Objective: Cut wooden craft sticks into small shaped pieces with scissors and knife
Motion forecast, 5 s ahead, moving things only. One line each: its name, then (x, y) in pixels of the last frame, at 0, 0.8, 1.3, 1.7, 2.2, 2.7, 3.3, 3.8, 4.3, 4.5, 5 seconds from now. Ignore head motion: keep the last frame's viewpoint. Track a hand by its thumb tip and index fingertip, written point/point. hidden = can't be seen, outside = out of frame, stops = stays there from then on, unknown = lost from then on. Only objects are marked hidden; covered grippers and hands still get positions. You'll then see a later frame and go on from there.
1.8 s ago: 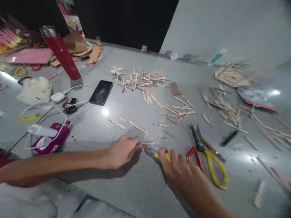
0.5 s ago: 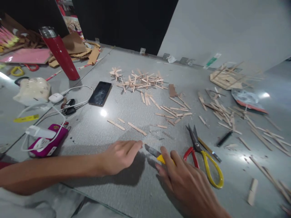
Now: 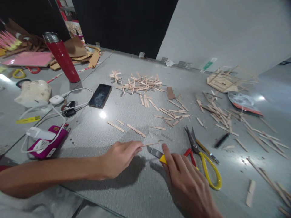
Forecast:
yellow utility knife: (164, 160) (160, 162) (160, 162) (161, 162) (158, 161) (158, 160) (163, 165) (156, 160) (158, 160) stops
notched wooden craft stick: (148, 145) (144, 153) (144, 153) (144, 153) stops
left hand: (136, 147)/(141, 148) (138, 149)/(133, 160) stops
right hand: (167, 161)/(162, 147) (165, 167)/(152, 153) (166, 167)/(153, 153) (168, 168)/(153, 154) (163, 164)/(157, 158) (162, 164)/(156, 157) (169, 169)/(158, 159) (169, 163)/(161, 165) (165, 162)/(160, 166) (159, 158)/(157, 168) (167, 161)/(160, 163)

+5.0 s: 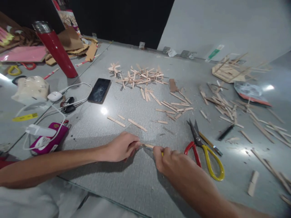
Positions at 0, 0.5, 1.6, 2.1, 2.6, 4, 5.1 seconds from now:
yellow utility knife: (162, 154) (163, 155) (183, 121) stops
slim gold craft knife: (211, 144) (211, 144) (186, 141) (163, 147) (155, 150) (154, 151) hidden
right hand: (169, 154)/(162, 156) (163, 154)/(163, 158) (186, 146)/(185, 153) (167, 154)/(159, 144) (169, 157)/(154, 146) (169, 155)/(162, 155) (165, 148)/(158, 152)

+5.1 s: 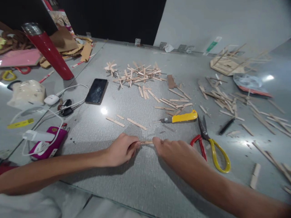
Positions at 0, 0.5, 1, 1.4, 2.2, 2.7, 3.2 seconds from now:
slim gold craft knife: hidden (151, 148) (150, 147) (149, 146) (154, 151) (157, 155) (162, 176)
left hand: (140, 143)/(134, 154) (140, 143)/(134, 154) (141, 145)/(134, 155) (140, 143)/(134, 154) (140, 143)/(134, 155) (138, 144)/(140, 147) (144, 142)/(138, 157)
right hand: (166, 146)/(158, 151) (166, 150)/(160, 153) (164, 140)/(160, 145) (166, 152)/(160, 154) (163, 150)/(155, 149) (150, 153)/(152, 161) (143, 149)/(142, 161)

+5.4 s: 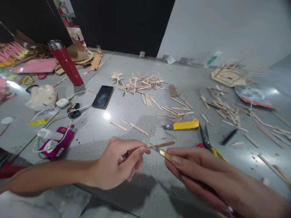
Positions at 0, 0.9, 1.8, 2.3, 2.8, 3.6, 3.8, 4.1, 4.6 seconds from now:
slim gold craft knife: hidden (150, 147) (156, 145) (150, 148) (147, 145) (147, 144) (152, 150) (149, 149) (149, 149)
notched wooden craft stick: (159, 145) (144, 137) (146, 128) (146, 137) (144, 136) (145, 135) (147, 139) stops
left hand: (146, 147)/(147, 160) (140, 139)/(136, 149) (146, 137)/(142, 134) (147, 139)/(149, 142) (144, 137)/(144, 141) (147, 137)/(145, 141) (148, 142)/(146, 146) stops

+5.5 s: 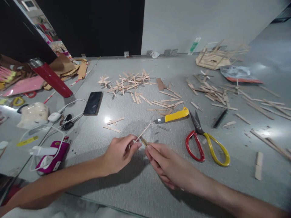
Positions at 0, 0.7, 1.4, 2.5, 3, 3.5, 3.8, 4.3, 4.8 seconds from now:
slim gold craft knife: (146, 144) (160, 150) (155, 130) (153, 144) (153, 135) (152, 140) (153, 143) stops
notched wooden craft stick: (143, 133) (130, 125) (136, 130) (144, 154) (140, 138) (139, 139) (139, 140) (138, 139) (139, 135)
left hand: (138, 142)/(137, 147) (129, 134)/(129, 143) (123, 137)/(133, 149) (138, 152)/(140, 164) (132, 139)/(129, 153) (132, 138)/(131, 148) (132, 138)/(130, 150) (132, 136)/(130, 148) (130, 134)/(130, 144)
right hand: (143, 145)/(149, 159) (153, 146)/(163, 158) (152, 131)/(157, 142) (145, 152)/(148, 156) (154, 140)/(151, 141) (154, 143)/(150, 140) (153, 145)/(148, 141) (154, 147)/(144, 141) (160, 150)/(146, 140)

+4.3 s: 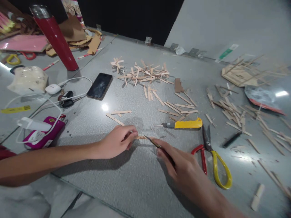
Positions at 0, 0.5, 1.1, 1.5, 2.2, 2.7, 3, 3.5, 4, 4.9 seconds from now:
yellow utility knife: (186, 124) (186, 124) (186, 124) (186, 124) (186, 121) (198, 136) (196, 133) (198, 153) (191, 163) (185, 178)
slim gold craft knife: (161, 150) (161, 148) (161, 147) (165, 139) (189, 150) stops
notched wooden craft stick: (144, 137) (148, 135) (145, 146) (144, 140) (141, 139) (149, 144) (153, 140) (148, 139) (145, 143) (143, 148)
left hand: (138, 133)/(133, 144) (138, 131)/(135, 141) (136, 138)/(131, 147) (137, 140)/(135, 142) (137, 147)/(138, 143) (125, 149)/(146, 153) (133, 151)/(150, 153) (136, 157)/(149, 155) (146, 161)/(140, 152) (139, 153)/(139, 153)
right hand: (160, 151)/(149, 141) (166, 156)/(153, 141) (162, 151)/(155, 147) (167, 145)/(160, 139) (194, 126)/(183, 116) (194, 132)/(206, 125) (179, 129)/(199, 124) (162, 140)/(159, 144) (155, 148)/(154, 149) (152, 151)/(153, 159)

